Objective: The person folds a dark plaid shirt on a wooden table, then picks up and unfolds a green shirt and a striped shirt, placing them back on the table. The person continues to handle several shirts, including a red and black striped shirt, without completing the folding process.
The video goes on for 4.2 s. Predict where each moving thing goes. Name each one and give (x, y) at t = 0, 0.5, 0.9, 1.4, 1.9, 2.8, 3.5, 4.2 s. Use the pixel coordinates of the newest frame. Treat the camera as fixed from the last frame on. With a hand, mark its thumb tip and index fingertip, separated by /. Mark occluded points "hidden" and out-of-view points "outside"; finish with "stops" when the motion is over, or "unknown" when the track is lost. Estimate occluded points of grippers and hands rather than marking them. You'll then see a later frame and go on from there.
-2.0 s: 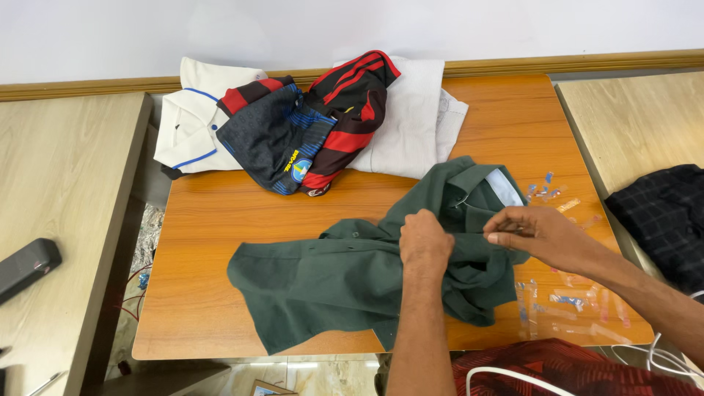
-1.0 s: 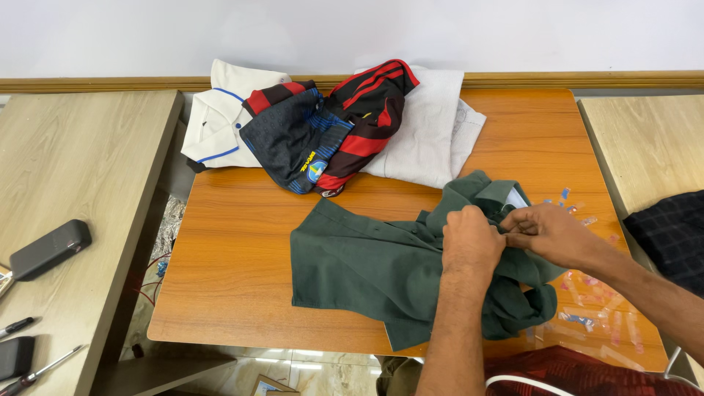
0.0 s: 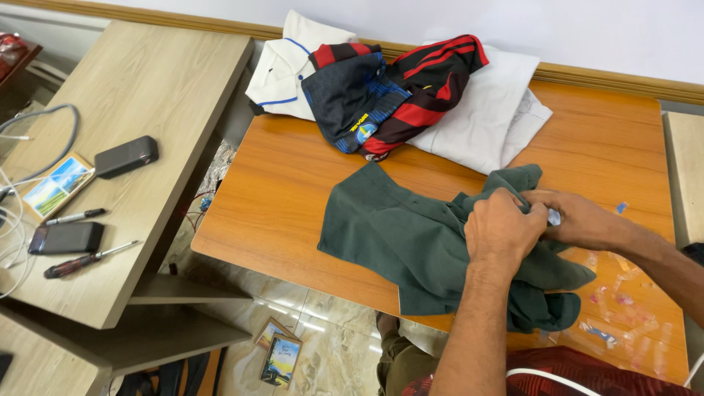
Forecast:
dark green button-up shirt: (445, 247) (441, 244) (443, 241) (451, 242) (444, 245) (454, 243) (473, 216) (324, 174)
left hand: (533, 211)/(517, 213) (497, 200)/(493, 188) (511, 207)/(498, 199) (540, 229)/(523, 208) (541, 203)/(521, 200) (568, 249)/(542, 191) (454, 144)/(453, 143) (417, 132)/(406, 126)
right hand: (531, 231)/(512, 199) (517, 193)/(511, 184) (518, 190)/(515, 185) (541, 215)/(537, 212) (548, 211)/(544, 208) (568, 193)/(553, 197) (526, 232)/(542, 176) (536, 231)/(539, 220)

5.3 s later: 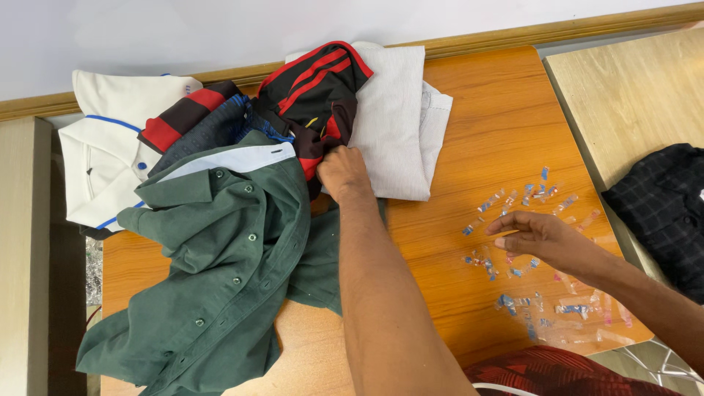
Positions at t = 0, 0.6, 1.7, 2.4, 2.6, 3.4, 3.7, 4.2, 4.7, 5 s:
white pinstriped shirt: (394, 126) (443, 164) (470, 216) (473, 221) (478, 220) (481, 227) (486, 233) (491, 242) (492, 245) (489, 247)
red and black striped jersey: (317, 105) (331, 146) (352, 160) stops
left hand: (347, 164)/(346, 165) (454, 185)/(448, 187) (478, 260)/(468, 251) (485, 262)/(474, 261) (492, 260)/(486, 261) (489, 258)/(477, 262) (476, 243)/(452, 241) (488, 244)/(484, 242) (497, 242)/(480, 243) (495, 251)/(484, 246)
right hand: (505, 243)/(492, 232) (523, 214)/(516, 199) (502, 280)/(486, 248) (497, 268)/(486, 245) (502, 261)/(495, 246) (501, 264)/(503, 258) (505, 276)/(505, 270) (502, 263)/(504, 240) (502, 242)/(489, 229) (506, 254)/(493, 240)

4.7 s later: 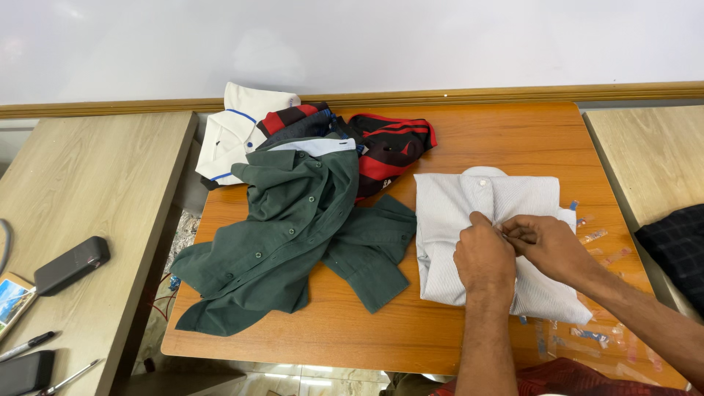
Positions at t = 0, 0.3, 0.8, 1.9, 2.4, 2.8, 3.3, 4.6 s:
left hand: (498, 233)/(485, 234) (501, 248)/(492, 243) (505, 242)/(491, 236) (522, 239)/(516, 245) (512, 241)/(507, 246) (444, 224)/(454, 226) (484, 214)/(478, 204) (508, 223)/(502, 220)
right hand: (509, 241)/(500, 232) (512, 253)/(503, 243) (514, 246)/(506, 233) (523, 247)/(513, 238) (522, 246)/(515, 238) (525, 238)/(513, 233) (507, 249)/(496, 243) (529, 227)/(516, 212)

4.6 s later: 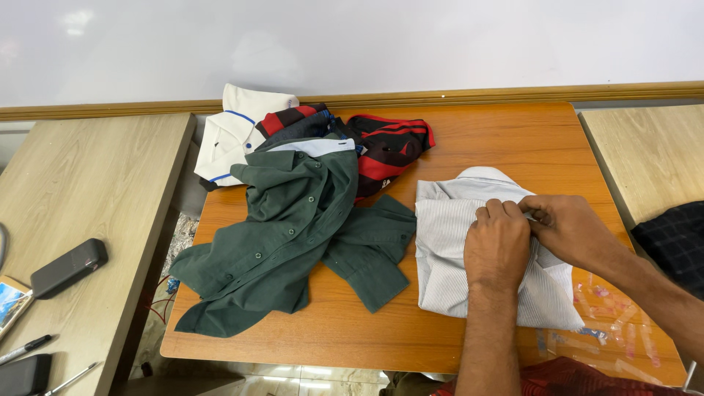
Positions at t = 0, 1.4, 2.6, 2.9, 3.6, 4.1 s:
white pinstriped shirt: (493, 247) (494, 245) (483, 207) (484, 207) (481, 212) (481, 213)
left hand: (508, 223)/(503, 220) (510, 219)/(503, 225) (451, 235)/(430, 224) (485, 223)/(481, 217) (499, 233)/(494, 236) (512, 235)/(504, 234)
right hand: (529, 226)/(516, 212) (528, 222)/(517, 223) (549, 196)/(536, 202) (534, 215)/(523, 224) (514, 232)/(524, 222) (515, 250)/(514, 224)

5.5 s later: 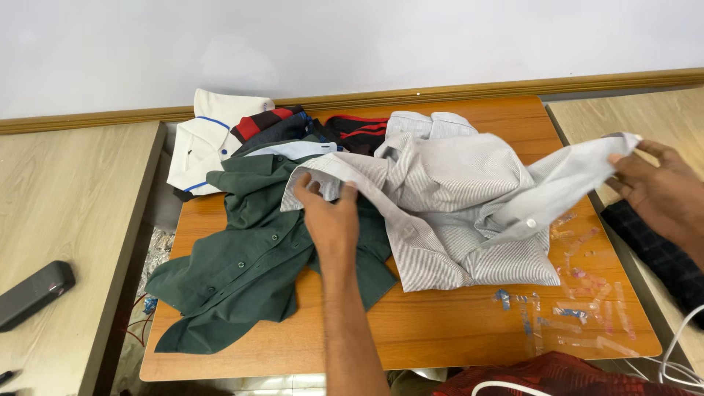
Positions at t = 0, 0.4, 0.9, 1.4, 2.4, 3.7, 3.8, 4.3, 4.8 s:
white pinstriped shirt: (462, 200) (458, 197) (446, 200) (443, 197) (470, 167) (463, 212) (462, 213) stops
left hand: (349, 185)/(307, 177) (492, 256)/(451, 211) (473, 222)/(448, 222) (447, 225)/(419, 228) (453, 120)/(450, 143) (512, 215)/(510, 210) (514, 216)/(511, 212) (514, 220)/(508, 220) (518, 227)/(511, 228)
right hand: (619, 162)/(639, 150) (509, 254)/(512, 202) (502, 254)/(498, 210) (535, 209)/(522, 204) (610, 176)/(618, 127) (528, 213)/(525, 204) (526, 213)/(525, 201) (523, 219)/(525, 209) (525, 226)/(529, 219)

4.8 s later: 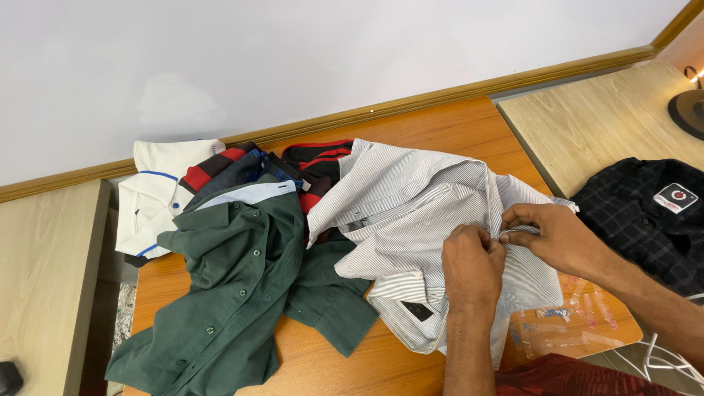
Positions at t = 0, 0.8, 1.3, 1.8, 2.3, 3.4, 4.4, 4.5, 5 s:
white pinstriped shirt: (440, 239) (455, 244) (451, 232) (446, 230) (447, 219) (444, 225) (443, 225) (441, 228) (456, 204)
left hand: (495, 243)/(488, 245) (451, 214)/(447, 218) (452, 206)/(434, 198) (464, 240)/(450, 242) (473, 210)/(468, 218) (477, 259)/(472, 251) (471, 252)/(467, 253) (461, 245)/(455, 243) (301, 178)/(304, 181)
right hand: (501, 238)/(503, 230) (523, 228)/(518, 218) (526, 202)/(520, 197) (529, 214)/(516, 209) (505, 243)/(491, 216) (490, 248)/(486, 236) (495, 254)/(484, 247) (487, 248)/(479, 238) (620, 134)/(614, 140)

